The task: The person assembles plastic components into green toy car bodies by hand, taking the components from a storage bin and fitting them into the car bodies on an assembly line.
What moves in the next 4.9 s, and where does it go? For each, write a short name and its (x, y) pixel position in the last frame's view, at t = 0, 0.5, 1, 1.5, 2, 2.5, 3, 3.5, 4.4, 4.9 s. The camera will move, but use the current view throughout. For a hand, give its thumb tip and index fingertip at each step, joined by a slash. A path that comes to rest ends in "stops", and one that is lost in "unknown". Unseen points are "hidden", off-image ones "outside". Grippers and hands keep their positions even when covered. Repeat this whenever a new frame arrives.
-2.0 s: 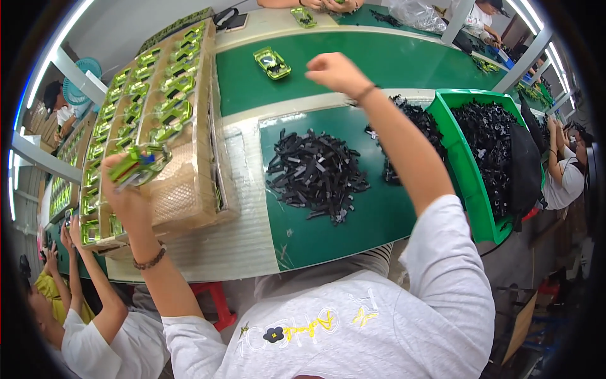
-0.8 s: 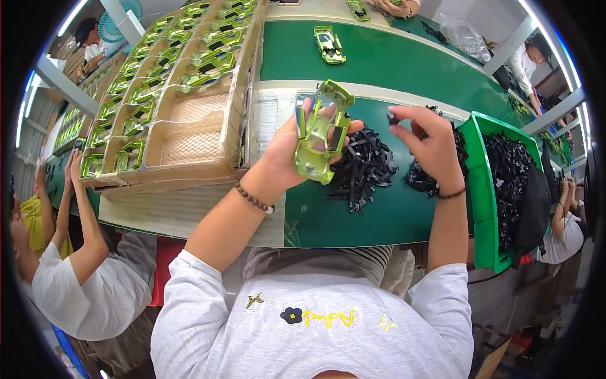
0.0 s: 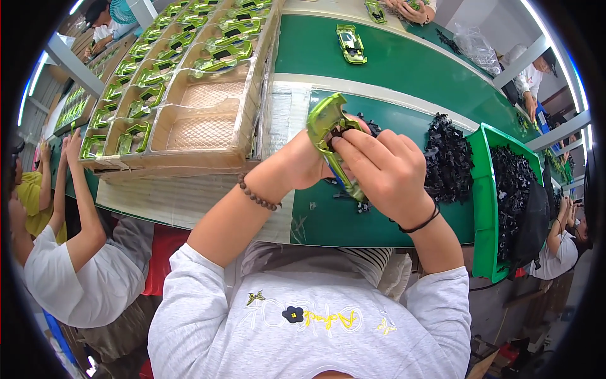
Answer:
green toy car body: (336, 144) (355, 137) (348, 136) (350, 149) (353, 148) (355, 152) (326, 129) (328, 130) (331, 135) (349, 156)
small black plastic insert: (336, 135) (350, 125) (352, 124) (348, 130) (342, 125) (335, 121) (329, 116) (331, 117) (335, 122) hidden
thin black plastic strip: hidden hidden hidden hidden hidden hidden hidden (378, 156) (412, 195) (392, 143)
left hand: (323, 94)/(364, 128) (313, 85)/(370, 108) (342, 119)/(338, 105) (347, 128)/(345, 115) (350, 125)/(350, 112) (354, 128)/(352, 118) (326, 105)/(322, 92) (324, 105)/(323, 93) (329, 110)/(329, 99) (348, 133)/(348, 124)
right hand: (351, 159)/(340, 141) (362, 149)/(355, 132) (354, 135)/(368, 146) (356, 126)/(349, 116) (362, 126)/(360, 104) (363, 127)/(364, 113) (355, 202)/(349, 192) (379, 161)/(376, 153) (418, 199)/(415, 195) (405, 159)/(398, 147)

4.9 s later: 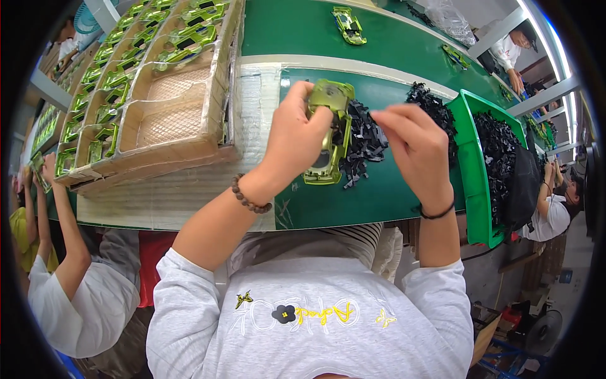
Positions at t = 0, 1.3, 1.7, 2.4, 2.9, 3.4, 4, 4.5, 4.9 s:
green toy car body: (328, 131) (328, 46) (315, 24) (350, 22) stops
green toy car body: (186, 46) hidden (199, 40) (351, 126) (324, 128) (332, 128) (339, 129) (327, 133) (327, 134)
small black plastic insert: hidden hidden hidden hidden (395, 143) (391, 124) (338, 113) (331, 121) (329, 119)
left hand: (324, 107)/(323, 98) (217, 64)/(219, 43) (177, 61)/(181, 57) (342, 98)/(340, 82) (303, 85)/(334, 100) (315, 95)/(334, 92) (319, 102)/(339, 88) (323, 114)/(331, 102) (323, 115)/(327, 99)
right hand: (388, 128)/(379, 116) (357, 47)/(353, 42) (328, 32)/(330, 35) (363, 134)/(365, 106) (403, 156)/(398, 148) (398, 137)/(393, 118) (344, 142)/(340, 122) (336, 134)/(337, 127) (340, 115)/(341, 94)

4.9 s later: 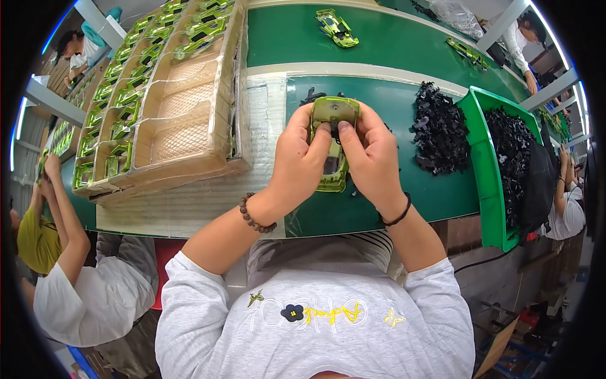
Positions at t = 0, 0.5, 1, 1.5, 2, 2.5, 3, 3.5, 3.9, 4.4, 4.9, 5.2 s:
green toy car body: (331, 144) (339, 147) (326, 147) (320, 150) (330, 146) (339, 154) (327, 167) (296, 22) (318, 24) stops
green toy car body: (201, 37) (201, 37) (201, 37) (201, 37) (201, 37) (201, 37) (201, 37) (203, 44) (199, 31) (375, 140) (333, 153) (330, 147)
small black plastic insert: (334, 128) (333, 129) (318, 130) (316, 131) (325, 128) (347, 135) (349, 149) hidden hidden hidden hidden hidden
thin black plastic strip: hidden hidden hidden (396, 166) (407, 158) (352, 96) hidden hidden hidden hidden hidden hidden
left hand: (327, 124)/(331, 108) (330, 127)/(333, 116) (310, 120)/(323, 112) (311, 117)/(317, 114) (312, 113)/(329, 112) (321, 109)/(347, 101) (329, 112)/(354, 103) (186, 54)/(196, 40) (185, 47)/(192, 34) (347, 149)/(379, 132) (327, 115)/(356, 120) (311, 97)/(355, 114)
right hand: (344, 124)/(344, 102) (339, 125)/(340, 109) (396, 182)/(396, 170) (409, 177)/(405, 169) (410, 156)/(404, 148) (375, 117)/(363, 100) (368, 114)/(356, 99) (325, 33)/(328, 31) (322, 33)/(329, 28) (381, 153)/(369, 129) (392, 165)/(393, 144) (430, 165)/(430, 150)

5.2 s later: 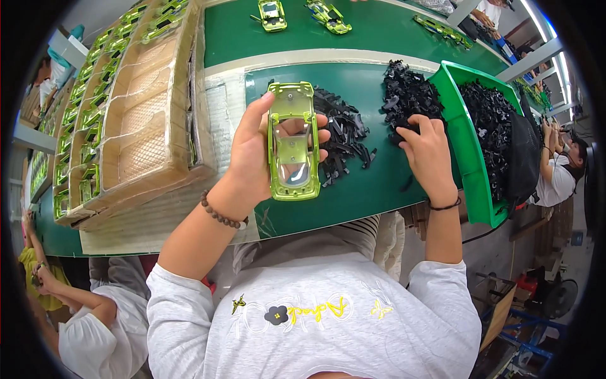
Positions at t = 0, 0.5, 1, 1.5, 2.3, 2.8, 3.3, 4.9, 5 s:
green toy car body: (293, 140) (298, 140) (306, 145) (298, 142) (279, 128) (284, 134) (293, 139) (305, 151) (308, 154)
small black plastic insert: (401, 134) (399, 136) (305, 135) (294, 122) (280, 111) (286, 116) (295, 120) hidden hidden
thin black plastic strip: hidden (406, 183) (406, 183) (406, 183) (406, 183) (405, 185) (395, 165) (299, 100) hidden
left hand: (264, 91)/(314, 102) (273, 97)/(315, 100) (287, 114)/(312, 90) (275, 119)/(303, 93) (278, 106)/(276, 91) (281, 106)/(282, 95) (294, 115)/(292, 99) (309, 126)/(307, 115) (312, 130)/(310, 115)
right hand: (405, 145)/(402, 129) (404, 143)/(404, 133) (320, 156)/(310, 143) (311, 147)/(299, 129) (413, 138)/(412, 133) (403, 186)/(411, 182) (401, 171)/(403, 162) (321, 104)/(322, 96) (325, 103)/(318, 80)

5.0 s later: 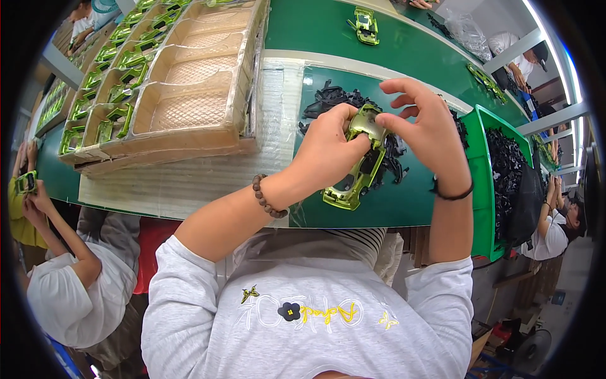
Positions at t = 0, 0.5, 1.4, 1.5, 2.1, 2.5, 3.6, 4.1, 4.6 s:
green toy car body: (357, 157) (354, 162) (342, 29) (334, 20) (359, 24) stops
green toy car body: outside outside outside outside outside (342, 120) (354, 142) (359, 138) (353, 138)
small black plastic insert: hidden hidden hidden hidden hidden (428, 157) (351, 131) (355, 126) (348, 124)
left hand: (363, 136)/(362, 123) (361, 147)/(359, 120) outside (215, 2)/outside outside (327, 70)/(343, 64) (349, 98)/(364, 136) (345, 91)/(365, 110) (342, 100)/(352, 113)
right hand: (384, 116)/(382, 94) (384, 137)/(370, 126) (377, 37)/(373, 36) (352, 33)/(350, 31) (419, 77)/(415, 69) (436, 161)/(427, 158) (362, 158)/(355, 140) (363, 150)/(358, 137) (355, 145)/(350, 133)

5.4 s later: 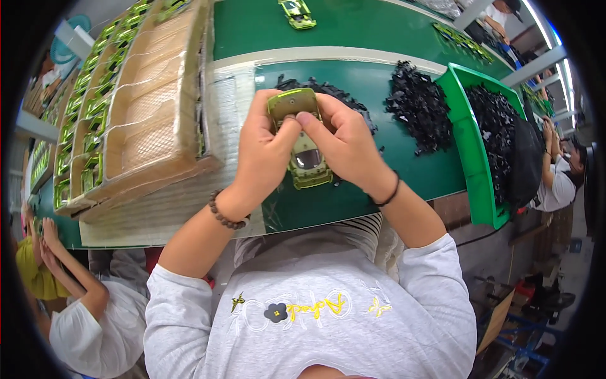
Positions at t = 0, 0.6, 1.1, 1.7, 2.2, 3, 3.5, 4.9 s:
green toy car body: (300, 138) (291, 135) (292, 136) (292, 138) (293, 143) (289, 166) (272, 14) (288, 6)
green toy car body: (172, 9) (172, 9) (172, 9) (172, 9) (172, 9) (172, 9) (172, 9) (305, 132)
small black plastic insert: (296, 119) (293, 120) (296, 121) hidden hidden (316, 167) hidden hidden
thin black plastic strip: hidden (374, 142) (378, 132) (299, 88) (287, 94) hidden hidden hidden
left hand: (292, 115)/(290, 99) (286, 112)/(286, 93) (287, 112)/(286, 96) (293, 112)/(288, 104) (298, 116)/(292, 107) (311, 138)/(296, 115) (164, 18)/(165, 16) (284, 90)/(335, 106)
right hand: (311, 115)/(306, 100) (371, 151)/(380, 144) (377, 140)/(375, 130) (317, 104)/(306, 94) (309, 104)/(296, 94) (326, 121)/(314, 118) (308, 19)/(308, 19) (408, 157)/(409, 151)

